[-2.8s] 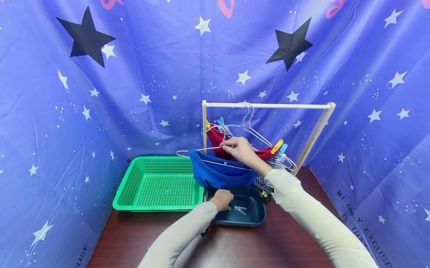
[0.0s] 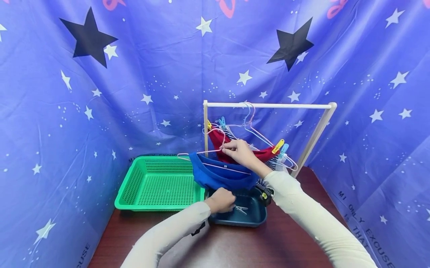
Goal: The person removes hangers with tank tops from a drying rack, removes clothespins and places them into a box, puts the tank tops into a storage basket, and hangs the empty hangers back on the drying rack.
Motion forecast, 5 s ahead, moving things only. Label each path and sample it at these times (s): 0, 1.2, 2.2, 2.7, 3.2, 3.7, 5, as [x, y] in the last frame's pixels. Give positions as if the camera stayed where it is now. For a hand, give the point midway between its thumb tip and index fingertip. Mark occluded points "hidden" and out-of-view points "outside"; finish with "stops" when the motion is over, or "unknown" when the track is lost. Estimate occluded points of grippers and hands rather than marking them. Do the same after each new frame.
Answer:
pink wire hanger: [221, 155] [223, 155] [223, 154] [225, 155] [230, 154] [232, 155] [229, 151]
left hand: [238, 205] [202, 154] [199, 155] [197, 156] [195, 155] [191, 156] [190, 165]
right hand: [227, 149] [230, 151] [230, 149] [232, 150] [237, 151] [240, 151] [236, 147]

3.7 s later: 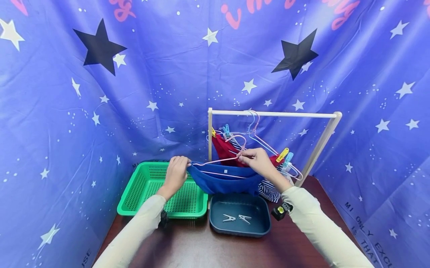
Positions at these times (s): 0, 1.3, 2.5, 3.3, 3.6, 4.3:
pink wire hanger: [236, 162] [233, 158] [220, 156] [213, 156] [211, 155] [209, 153]
blue tank top: [226, 182] [222, 181] [236, 184] [234, 187] [236, 188] [238, 189]
left hand: [195, 162] [193, 171] [246, 170] stops
right hand: [244, 158] [240, 154] [226, 154] [221, 155] [218, 153] [216, 151]

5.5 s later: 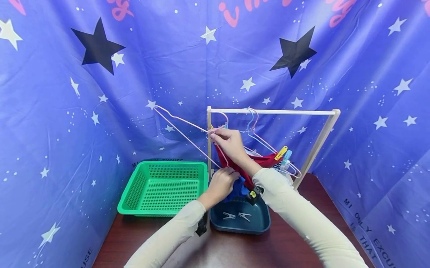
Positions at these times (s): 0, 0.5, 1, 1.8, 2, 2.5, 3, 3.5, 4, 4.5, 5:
pink wire hanger: [206, 136] [215, 131] [219, 136] [232, 163] [237, 163] [244, 162] [245, 163] [245, 167] [245, 169] [245, 171] [243, 173]
blue tank top: [237, 190] [236, 192] [236, 193] [227, 185] [226, 179] [224, 166] [219, 157] [217, 153] [215, 146] [205, 135] [189, 127]
left hand: [244, 176] [242, 179] [240, 182] [229, 166] [228, 159] [231, 139] [226, 118] [220, 111] [215, 96] [201, 68] [180, 44]
right hand: [215, 134] [225, 129] [228, 134] [240, 160] [244, 161] [252, 159] [253, 162] [253, 165] [253, 167] [253, 170] [251, 171]

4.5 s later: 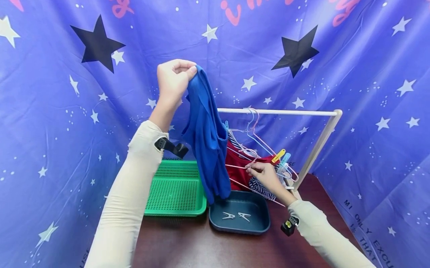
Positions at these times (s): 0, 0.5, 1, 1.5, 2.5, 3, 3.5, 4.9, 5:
blue tank top: [206, 136] [189, 127] [179, 133] [180, 147] [174, 169] [179, 178] [177, 183] [184, 193] [184, 193]
left hand: [202, 67] [181, 42] [179, 58] [171, 82] [178, 127] [185, 148] [176, 159] [190, 179] [190, 180]
right hand: [253, 170] [252, 171] [251, 172] [252, 174] [248, 174] stops

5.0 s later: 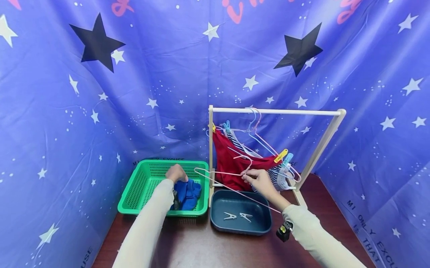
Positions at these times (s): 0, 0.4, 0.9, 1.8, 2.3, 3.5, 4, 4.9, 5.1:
pink wire hanger: [241, 178] [241, 178] [237, 178] [238, 179] [236, 177] [234, 176] [232, 171] [266, 128] [286, 120]
blue tank top: [185, 195] [187, 193] [185, 192] [171, 194] stops
left hand: [191, 180] [193, 183] [194, 188] [196, 182] [207, 181] [213, 187] stops
right hand: [248, 177] [248, 177] [245, 178] [244, 178] [243, 176] [241, 174] [239, 169] [276, 123] [299, 115]

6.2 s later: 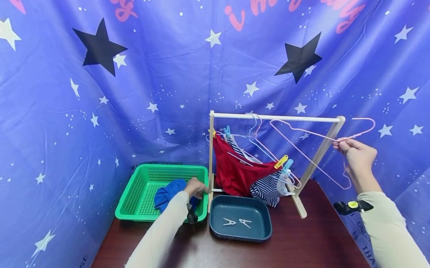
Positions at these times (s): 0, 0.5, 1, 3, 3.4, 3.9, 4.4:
pink wire hanger: [333, 145] [327, 144] [321, 142] [315, 145] stops
right hand: [345, 139] [339, 139] [329, 136] [328, 141] [329, 138] [310, 132] [275, 138]

